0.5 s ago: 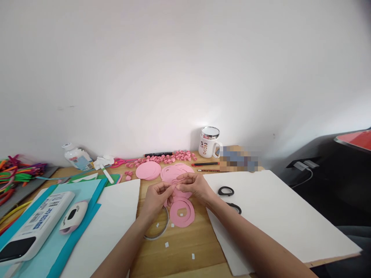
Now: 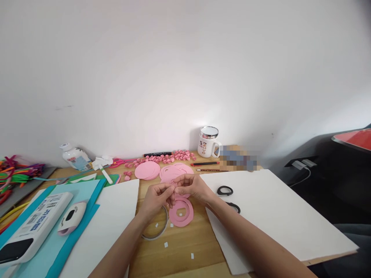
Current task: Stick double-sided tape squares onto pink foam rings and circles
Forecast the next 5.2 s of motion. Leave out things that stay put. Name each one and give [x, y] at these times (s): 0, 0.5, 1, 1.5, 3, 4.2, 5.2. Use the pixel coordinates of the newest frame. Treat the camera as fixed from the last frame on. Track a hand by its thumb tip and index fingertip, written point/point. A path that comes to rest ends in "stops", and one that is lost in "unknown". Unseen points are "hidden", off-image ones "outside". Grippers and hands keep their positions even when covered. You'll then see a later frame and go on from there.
pink spiral-cut foam strip: [180, 208] [180, 213] [177, 222] [178, 210] [177, 205] stops
left hand: [176, 187]/[176, 198] [178, 192]/[175, 206] [174, 185]/[171, 197] [174, 185]/[175, 194] stops
right hand: [178, 192]/[175, 183] [175, 204]/[170, 188] [174, 192]/[171, 186] [175, 186]/[172, 183] [176, 189]/[179, 183] [177, 186]/[178, 182] [177, 186]/[178, 183]

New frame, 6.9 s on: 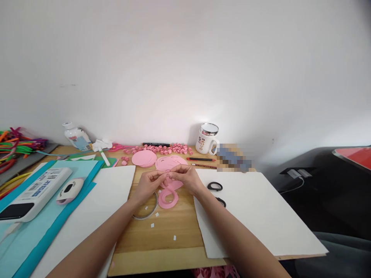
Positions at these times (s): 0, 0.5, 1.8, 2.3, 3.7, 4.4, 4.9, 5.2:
pink spiral-cut foam strip: [168, 194] [171, 188] stops

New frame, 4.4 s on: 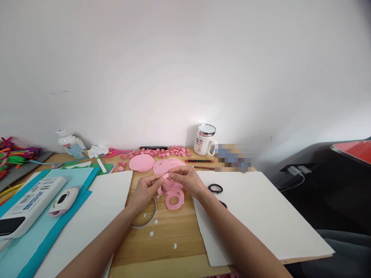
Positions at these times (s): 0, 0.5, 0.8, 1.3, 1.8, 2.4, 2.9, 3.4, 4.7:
pink spiral-cut foam strip: [172, 192] [172, 193] [172, 192] [172, 189] [171, 192] [171, 189] [171, 189] [171, 188] [169, 184]
left hand: [166, 180]/[169, 182] [166, 180]/[170, 179] [166, 181]/[169, 179] [166, 180]/[169, 179] [166, 180]/[169, 179] [165, 180]/[169, 177] [166, 180]/[168, 176] [165, 179]/[169, 174] [165, 179]/[168, 179]

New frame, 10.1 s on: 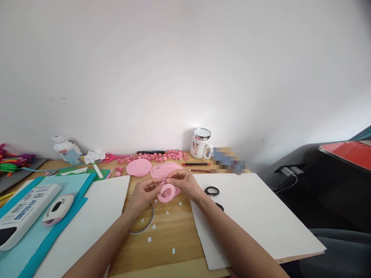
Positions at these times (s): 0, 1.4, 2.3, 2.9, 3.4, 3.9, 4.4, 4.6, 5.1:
pink spiral-cut foam strip: [167, 191] [167, 191] [167, 192] [159, 183] [162, 177] [160, 185] [161, 182] stops
left hand: [164, 187]/[165, 181] [166, 187]/[166, 183] [165, 185]/[168, 188] [157, 179]/[160, 179] [158, 180]/[159, 177] [167, 190]/[166, 182] [160, 182]/[162, 184] [154, 178]/[156, 178] [156, 179]/[155, 175]
right hand: [168, 182]/[168, 179] [168, 185]/[167, 180] [166, 190]/[169, 183] [162, 189]/[159, 178] [166, 179]/[167, 173] [164, 182]/[165, 173] [166, 176]/[163, 174] [161, 187]/[160, 181] [161, 189]/[164, 185]

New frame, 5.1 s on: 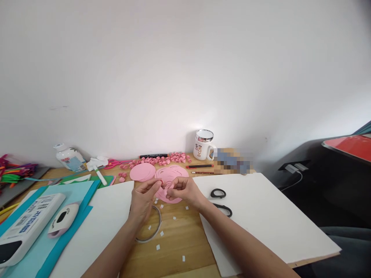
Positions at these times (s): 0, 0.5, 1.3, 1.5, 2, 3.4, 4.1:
left hand: [162, 184]/[161, 179] [170, 191]/[169, 187] [175, 195]/[176, 192] [171, 191]/[172, 190] [165, 186]/[164, 184] [169, 190]/[169, 186] [169, 191]/[169, 187]
right hand: [168, 194]/[171, 190] [174, 181]/[175, 179] [170, 188]/[171, 184] [172, 180]/[173, 185] [166, 193]/[165, 189] [169, 187]/[171, 184] [167, 189]/[167, 186]

